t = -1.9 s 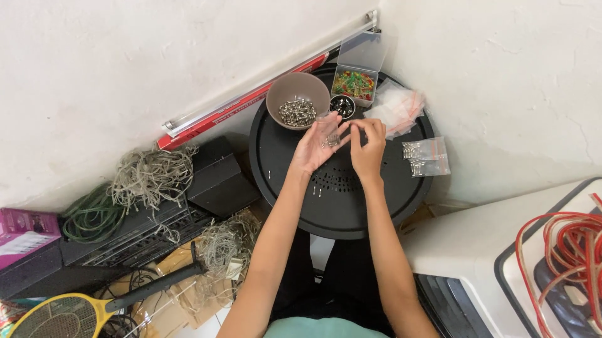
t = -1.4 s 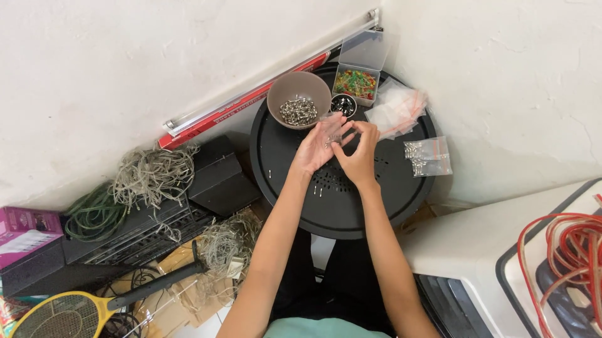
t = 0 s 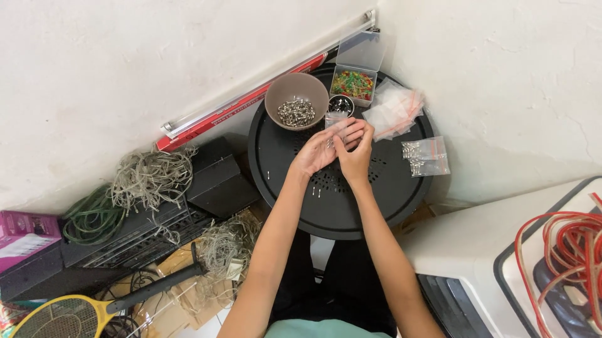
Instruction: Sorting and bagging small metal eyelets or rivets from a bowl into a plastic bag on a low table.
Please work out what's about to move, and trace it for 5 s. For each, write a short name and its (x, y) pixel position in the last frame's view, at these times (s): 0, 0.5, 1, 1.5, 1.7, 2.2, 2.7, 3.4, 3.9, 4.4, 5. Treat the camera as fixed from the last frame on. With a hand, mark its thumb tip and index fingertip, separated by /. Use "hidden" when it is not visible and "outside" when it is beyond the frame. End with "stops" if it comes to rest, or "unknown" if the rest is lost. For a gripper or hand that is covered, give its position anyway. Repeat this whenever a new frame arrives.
small clear zip bag of metal pieces: (335, 129) (328, 130) (326, 131) (329, 133) (330, 135) (330, 134) (324, 136) (326, 130) stops
left hand: (333, 131)/(353, 118) (313, 116)/(343, 113) (309, 117)/(335, 114) (314, 119)/(341, 116) (316, 120)/(342, 118) (315, 119)/(343, 118) (315, 120)/(339, 119) (307, 117)/(336, 113) (309, 117)/(340, 114) (310, 116)/(341, 113) (317, 119)/(344, 112)
right hand: (334, 136)/(356, 121) (372, 127)/(373, 122) (335, 148)/(339, 150) (345, 146)/(348, 142) (347, 146)/(345, 148) (369, 120)/(371, 119) (325, 117)/(328, 115) (342, 129)/(347, 117) (328, 141)/(340, 125) (326, 142)/(337, 125) (330, 141)/(341, 126)

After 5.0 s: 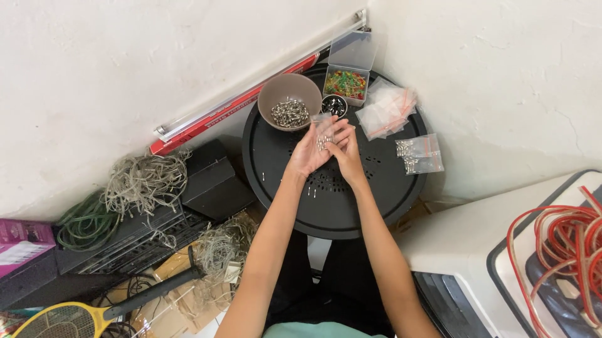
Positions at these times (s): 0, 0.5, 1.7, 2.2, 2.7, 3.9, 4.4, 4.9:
small clear zip bag of metal pieces: (324, 132) (329, 126) (341, 138) (341, 139) (348, 141) (424, 157) (421, 163) (421, 163)
left hand: (311, 121)/(338, 114) (329, 125)/(347, 116) (336, 128)/(343, 131) (336, 129)/(344, 132) (345, 135)/(346, 138) (391, 164)/(397, 160) (310, 183)/(312, 177) (312, 198)/(309, 183)
right hand: (325, 143)/(335, 127) (334, 135)/(334, 137) (348, 128)/(348, 131) (345, 130)/(345, 133) (356, 133)/(354, 136) (415, 154)/(431, 149) (325, 183)/(324, 184) (316, 192)/(317, 191)

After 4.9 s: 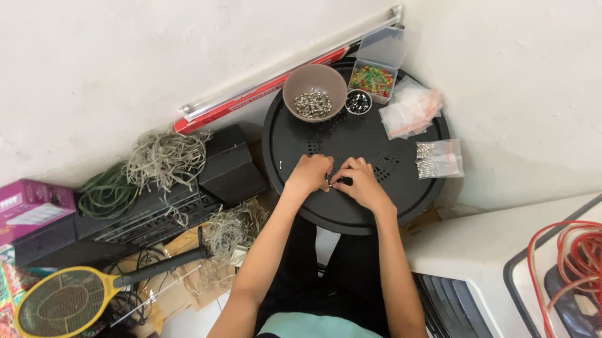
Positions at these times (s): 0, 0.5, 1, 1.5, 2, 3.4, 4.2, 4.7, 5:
small metal pin: (280, 164) (280, 164) (280, 164) (280, 164) (280, 164) hidden hidden hidden (356, 143)
small metal pin: (327, 181) (333, 175) (357, 149) (365, 143) (366, 142) (360, 140) stops
small metal pin: (332, 185) (348, 166) (368, 147) (369, 145) (368, 144) (367, 139) stops
small metal pin: (302, 173) (302, 173) (302, 173) (302, 173) (302, 173) (302, 173) (316, 157) (372, 142) (369, 144)
left hand: (327, 191)/(326, 176) (333, 183)/(334, 177) (358, 150)/(355, 148) (364, 143)/(367, 140) (363, 146)/(369, 138) (282, 148)/(272, 150) (283, 162)/(286, 163) (337, 151)/(334, 152) (352, 149)/(347, 146)
right hand: (333, 186)/(334, 186) (350, 168)/(351, 167) (369, 150)/(370, 150) (372, 150)/(372, 144) (365, 153)/(369, 143) (318, 166)/(320, 160) (320, 158)/(321, 159) (372, 146)/(374, 148) (369, 144)/(372, 148)

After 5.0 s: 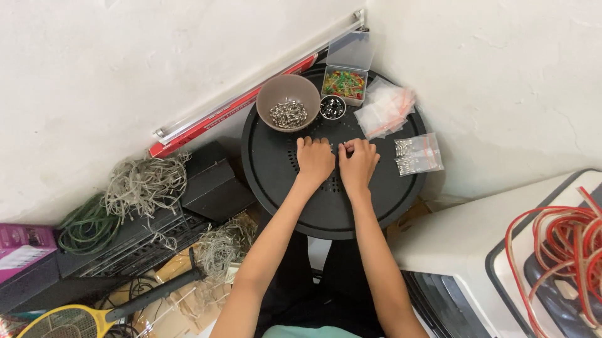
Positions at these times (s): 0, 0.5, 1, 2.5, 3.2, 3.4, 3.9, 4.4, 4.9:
brown bowl of metal pieces: (288, 102) (288, 102) (288, 102) (285, 114) (278, 121) (276, 123) stops
small metal pin: (342, 146) (343, 146) (345, 145) (330, 139) stops
left hand: (327, 152)/(322, 150) (329, 150)/(326, 149) (336, 152)/(332, 149) (252, 128)/(249, 119) (253, 124)/(246, 118) (256, 125)/(245, 119) (269, 128)/(246, 119) (265, 135)/(247, 118) (260, 132)/(246, 118)
right hand: (341, 146)/(345, 150) (346, 151)/(346, 145) (345, 152)/(347, 143) (293, 141)/(308, 126) (280, 147)/(300, 135) (277, 148)/(298, 136) stops

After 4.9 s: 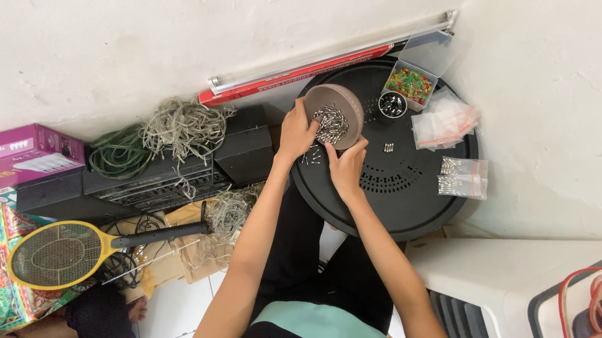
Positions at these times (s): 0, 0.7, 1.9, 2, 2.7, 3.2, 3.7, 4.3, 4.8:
brown bowl of metal pieces: (332, 116) (332, 116) (344, 102) (343, 101) (345, 94) stops
small metal pin: hidden hidden (346, 218) (346, 218) (346, 218) (346, 218) (346, 215) (334, 183) (316, 176)
left hand: (319, 119)/(309, 101) (328, 127)/(310, 101) (315, 104)/(312, 97) (315, 102)/(312, 95) (312, 102)/(307, 92) (351, 174)/(353, 162) (343, 174)/(341, 171) (324, 167)/(321, 163) (313, 158)/(313, 153)
right hand: (326, 143)/(351, 138) (326, 143)/(351, 137) (346, 129)/(357, 125) (347, 130)/(359, 125) (358, 144)/(364, 129) (346, 212)/(343, 209) (345, 216)/(349, 215) (336, 183)/(337, 184) (317, 177)/(318, 178)

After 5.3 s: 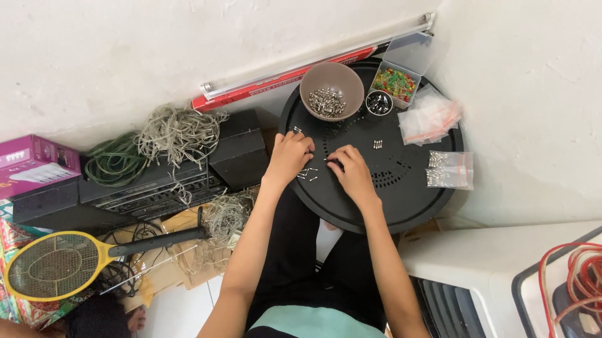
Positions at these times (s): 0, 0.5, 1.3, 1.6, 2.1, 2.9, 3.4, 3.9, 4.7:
small metal pin: (326, 161) (328, 160) (383, 148) (399, 147) (393, 150) stops
left hand: (310, 156)/(309, 152) (312, 168)/(312, 163) (358, 155)/(358, 152) (375, 145)/(375, 141) (373, 151)/(377, 143) (377, 154)/(379, 145) stops
right hand: (329, 165)/(329, 161) (331, 162)/(329, 161) (383, 153)/(382, 147) (394, 151)/(394, 143) (390, 154)/(386, 145) (385, 156)/(384, 148) stops

